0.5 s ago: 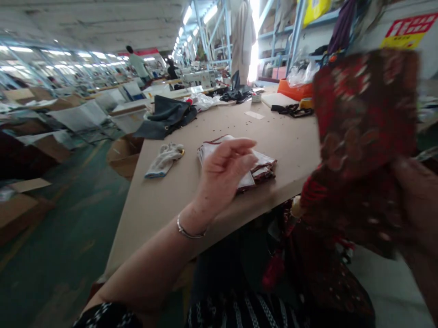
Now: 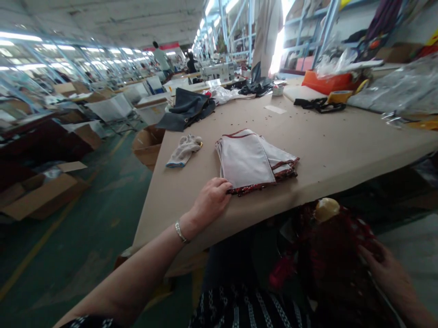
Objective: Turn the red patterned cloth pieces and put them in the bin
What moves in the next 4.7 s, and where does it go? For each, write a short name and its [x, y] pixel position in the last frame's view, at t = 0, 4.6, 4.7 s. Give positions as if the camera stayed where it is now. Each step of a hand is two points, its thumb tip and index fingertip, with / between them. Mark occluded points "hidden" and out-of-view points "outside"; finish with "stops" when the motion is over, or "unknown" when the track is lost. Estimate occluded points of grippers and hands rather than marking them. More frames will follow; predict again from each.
red patterned cloth piece with white lining: [246, 161] [355, 253] [344, 255]
left hand: [229, 194]/[233, 189] [269, 172]/[267, 173] [269, 172]/[266, 174]

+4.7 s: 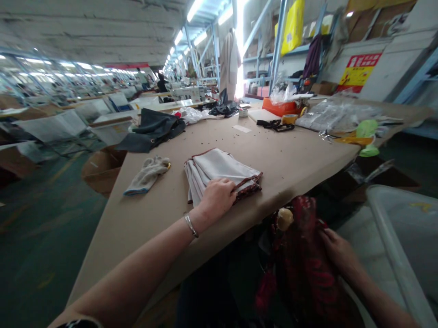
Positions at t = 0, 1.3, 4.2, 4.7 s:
red patterned cloth piece with white lining: [311, 260] [291, 260] hidden hidden
red patterned cloth piece with white lining: [226, 168] [212, 163] [286, 227] [296, 215]
left hand: [235, 191]/[233, 193] [217, 184]/[223, 186] [274, 228]/[276, 228] [261, 200]/[269, 202]
right hand: [319, 232]/[316, 234] [225, 181]/[222, 182] unknown

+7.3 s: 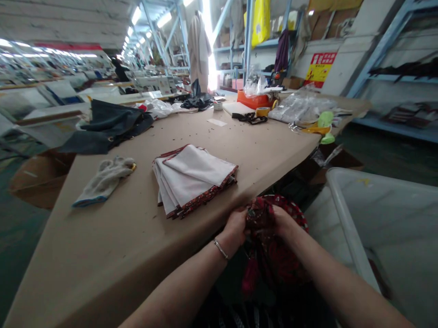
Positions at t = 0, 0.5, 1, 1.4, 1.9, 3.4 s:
red patterned cloth piece with white lining: [260, 219] [259, 214] [258, 208] [253, 226] [305, 193] [269, 266]
red patterned cloth piece with white lining: [200, 171] [200, 171] [200, 171] [200, 171] [200, 171] [192, 167]

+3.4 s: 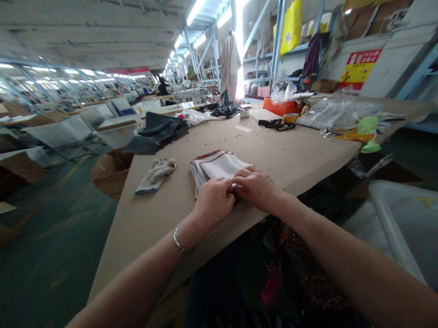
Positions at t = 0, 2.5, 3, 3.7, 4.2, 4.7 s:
red patterned cloth piece with white lining: [226, 169] [290, 215] [288, 215] [310, 254] [301, 269] [301, 269]
left hand: [227, 193]/[232, 195] [284, 225]/[281, 216] [271, 215]/[274, 217] [223, 203]/[225, 202] [220, 199]/[221, 200] [211, 190]/[215, 190]

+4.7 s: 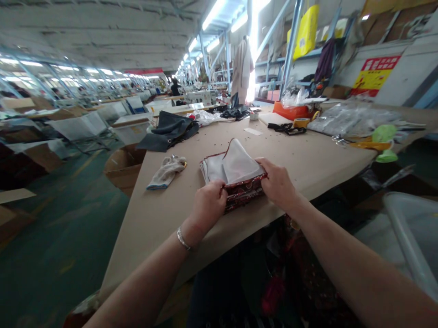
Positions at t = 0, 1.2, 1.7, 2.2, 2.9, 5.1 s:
red patterned cloth piece with white lining: [241, 170] [293, 232] [308, 227] [286, 229] [350, 260] hidden
left hand: [223, 189]/[226, 189] [285, 228]/[285, 234] [302, 238]/[289, 212] [267, 221]/[267, 221] unknown

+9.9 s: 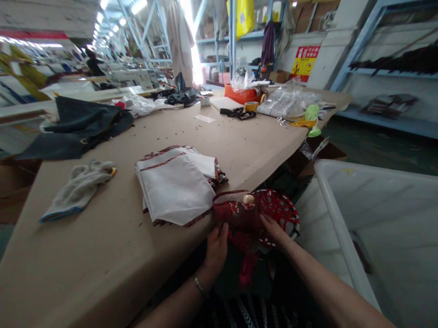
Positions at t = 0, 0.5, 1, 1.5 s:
red patterned cloth piece with white lining: [238, 217] [277, 163] [274, 225] hidden
left hand: [228, 220]/[232, 218] [220, 236]/[222, 219] [189, 226]/[192, 216] [177, 219]/[184, 216]
right hand: [257, 215]/[252, 211] [290, 162]/[280, 154] [282, 205]/[285, 202] [197, 198]/[196, 197]

